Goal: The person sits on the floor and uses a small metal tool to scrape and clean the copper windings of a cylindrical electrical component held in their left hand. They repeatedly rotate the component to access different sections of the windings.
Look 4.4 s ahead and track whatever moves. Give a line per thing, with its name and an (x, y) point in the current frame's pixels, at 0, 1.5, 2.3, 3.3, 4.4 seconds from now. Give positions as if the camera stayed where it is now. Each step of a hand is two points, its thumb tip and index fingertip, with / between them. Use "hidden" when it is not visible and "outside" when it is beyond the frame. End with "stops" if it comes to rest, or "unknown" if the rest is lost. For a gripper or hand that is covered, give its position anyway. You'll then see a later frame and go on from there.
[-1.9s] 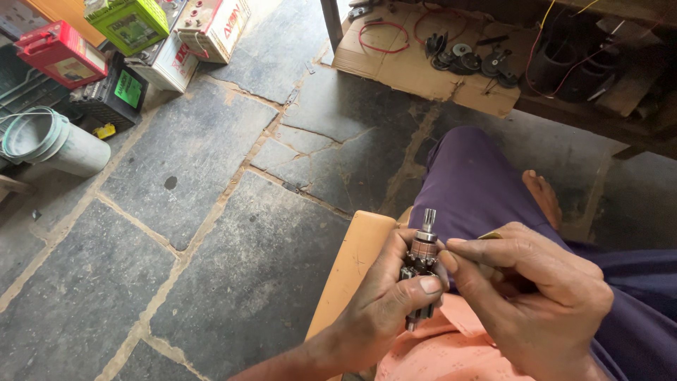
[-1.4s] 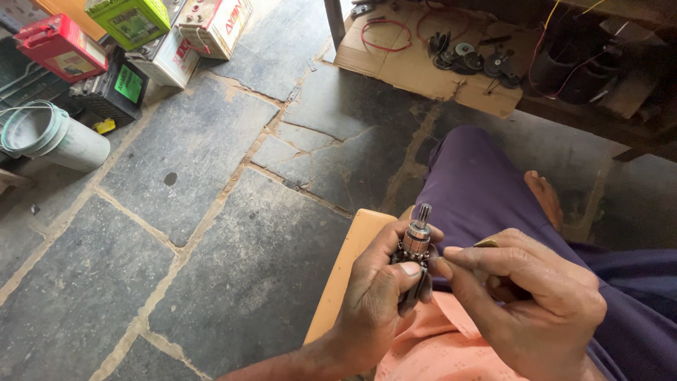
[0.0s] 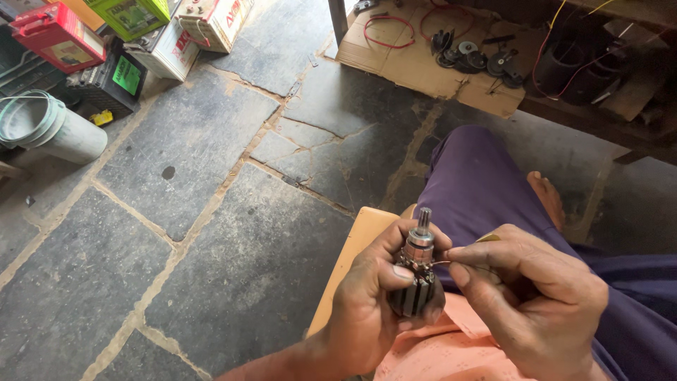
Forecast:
motor armature with copper windings: (416, 270) (322, 274) stops
flat brass-colored scraper blade: (489, 238) (421, 261) (341, 283) stops
left hand: (403, 274)/(436, 241) (331, 288)/(327, 255) (327, 287)/(320, 247) stops
right hand: (459, 264)/(459, 251) (397, 232)/(389, 219) (361, 303)/(342, 270) (369, 305)/(336, 272) (374, 304)/(341, 271)

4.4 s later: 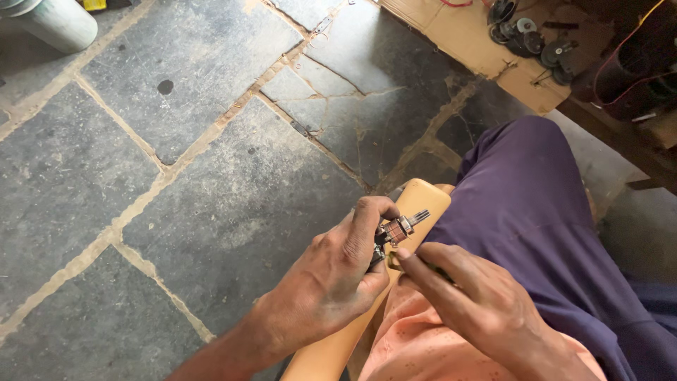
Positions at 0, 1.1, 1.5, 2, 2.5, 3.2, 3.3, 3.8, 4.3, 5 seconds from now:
motor armature with copper windings: (382, 240) (359, 216) (368, 230) (368, 204) (374, 203) (374, 202) (374, 202) (373, 202) (373, 202) (368, 206)
flat brass-colored scraper blade: (398, 261) (414, 268) (428, 244) (439, 233) (390, 246) (397, 243) (386, 244) (396, 241) (403, 239) (399, 248)
left hand: (379, 265)/(386, 215) (369, 245)/(373, 207) (378, 253)/(382, 197) (378, 227)/(373, 191) (380, 232)/(377, 199) (377, 232)/(378, 198) (377, 232)/(378, 198) (376, 232)/(379, 197) (378, 231)/(377, 197) (372, 235)/(372, 193)
right hand: (426, 290)/(406, 249) (423, 271)/(412, 246) (412, 253)/(412, 266) (444, 240)/(441, 222) (410, 265)/(400, 225) (413, 267)/(406, 227) (406, 262)/(395, 225) (414, 267)/(407, 227) (419, 263)/(413, 223) (409, 271)/(404, 232)

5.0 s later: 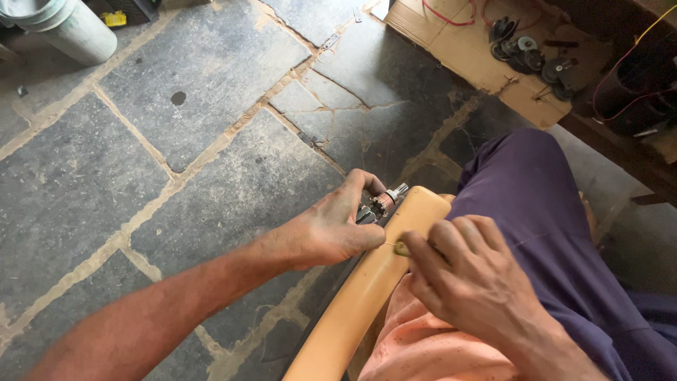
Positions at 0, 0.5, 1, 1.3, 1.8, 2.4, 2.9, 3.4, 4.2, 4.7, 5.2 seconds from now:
motor armature with copper windings: (373, 208) (374, 211) (475, 248) (565, 256) (567, 266) (571, 277) (580, 283) (588, 283) (599, 293) (578, 288) (576, 299)
flat brass-colored scraper blade: (403, 249) (426, 248) outside outside (671, 322) (637, 346) (655, 355) (663, 355) outside (654, 377) outside
left hand: (377, 236)/(377, 197) (378, 238)/(375, 193) (499, 290)/(497, 212) (592, 294)/(590, 230) (599, 286)/(594, 255) (577, 304)/(593, 271) (585, 308)/(615, 274) (595, 305)/(621, 251) (588, 312)/(643, 265) (563, 260)/(627, 261) (556, 298)/(611, 276)
right hand: (412, 271)/(408, 233) (439, 265)/(435, 229) outside outside (624, 295)/(644, 273) (626, 303)/(665, 277) (642, 293)/(675, 282) (637, 291)/(668, 287) (638, 288)/outside (619, 312)/(649, 289) (605, 329)/(642, 317)

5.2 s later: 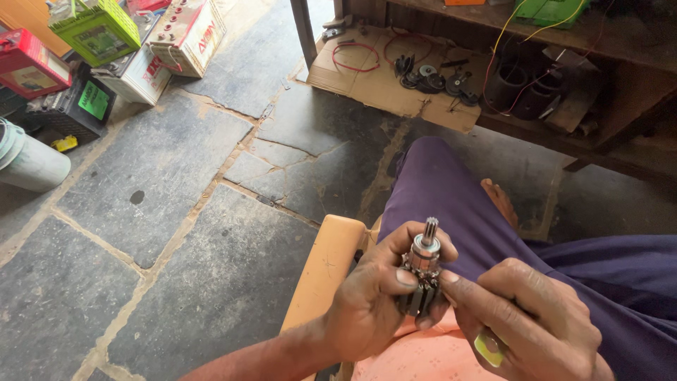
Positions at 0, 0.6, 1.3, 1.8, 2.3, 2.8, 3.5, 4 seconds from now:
motor armature with copper windings: (421, 275) (425, 275) (425, 269) (421, 275) (437, 283) (444, 298) (423, 307) (375, 328)
flat brass-colored scraper blade: (490, 348) (490, 345) (516, 283) (502, 311) (515, 266) (495, 244) (449, 282) (434, 235)
left hand: (405, 279)/(441, 250) (415, 294)/(438, 250) (407, 252)/(447, 243) (405, 260)/(439, 240) (432, 274)/(442, 260) (437, 287)/(441, 293) (428, 273)/(437, 288) (380, 296)/(382, 306)
right hand: (446, 292)/(452, 273) (448, 285)/(449, 269) (451, 279)/(451, 260) (446, 281)/(451, 265) (474, 269)/(463, 269) (466, 261)/(461, 267) (467, 293)/(466, 278) (448, 248)/(437, 235)

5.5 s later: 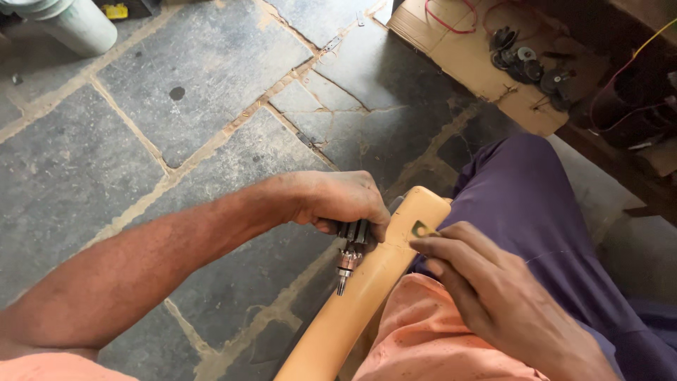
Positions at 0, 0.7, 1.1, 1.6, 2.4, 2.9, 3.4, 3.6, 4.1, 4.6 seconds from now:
flat brass-colored scraper blade: (423, 231) (427, 243) (420, 248) (417, 248) (430, 250) (433, 247) (430, 246) (444, 246) (440, 245) (431, 246)
right hand: (436, 270)/(420, 244) (421, 243)/(406, 224) (405, 258)/(401, 234) (400, 256)/(395, 232) (412, 255)/(409, 233) (415, 251)/(411, 231) (411, 250)/(405, 230) (428, 251)/(420, 230) (418, 250)/(412, 230) (411, 250)/(406, 231)

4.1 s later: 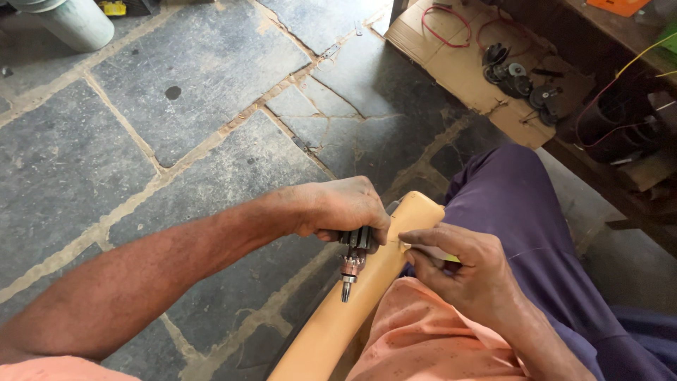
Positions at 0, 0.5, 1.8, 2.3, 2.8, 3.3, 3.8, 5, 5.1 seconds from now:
motor armature with copper windings: (357, 247) (356, 247) (407, 279) (537, 268) (612, 274) (647, 271) (631, 257) (665, 267) (654, 269)
flat brass-colored scraper blade: (433, 251) (424, 251) (507, 230) (622, 255) outside outside outside outside outside
left hand: (383, 236)/(372, 246) (383, 234)/(375, 244) (441, 265)/(427, 267) (549, 255)/(541, 260) (621, 325)/(612, 260) (647, 310)/(628, 267) (650, 314)/(650, 227) (661, 273)/outside (650, 267)/outside
right hand: (411, 255)/(406, 235) (404, 255)/(400, 236) (507, 261)/(497, 239) (586, 273)/(602, 252) (676, 274)/outside outside outside outside outside

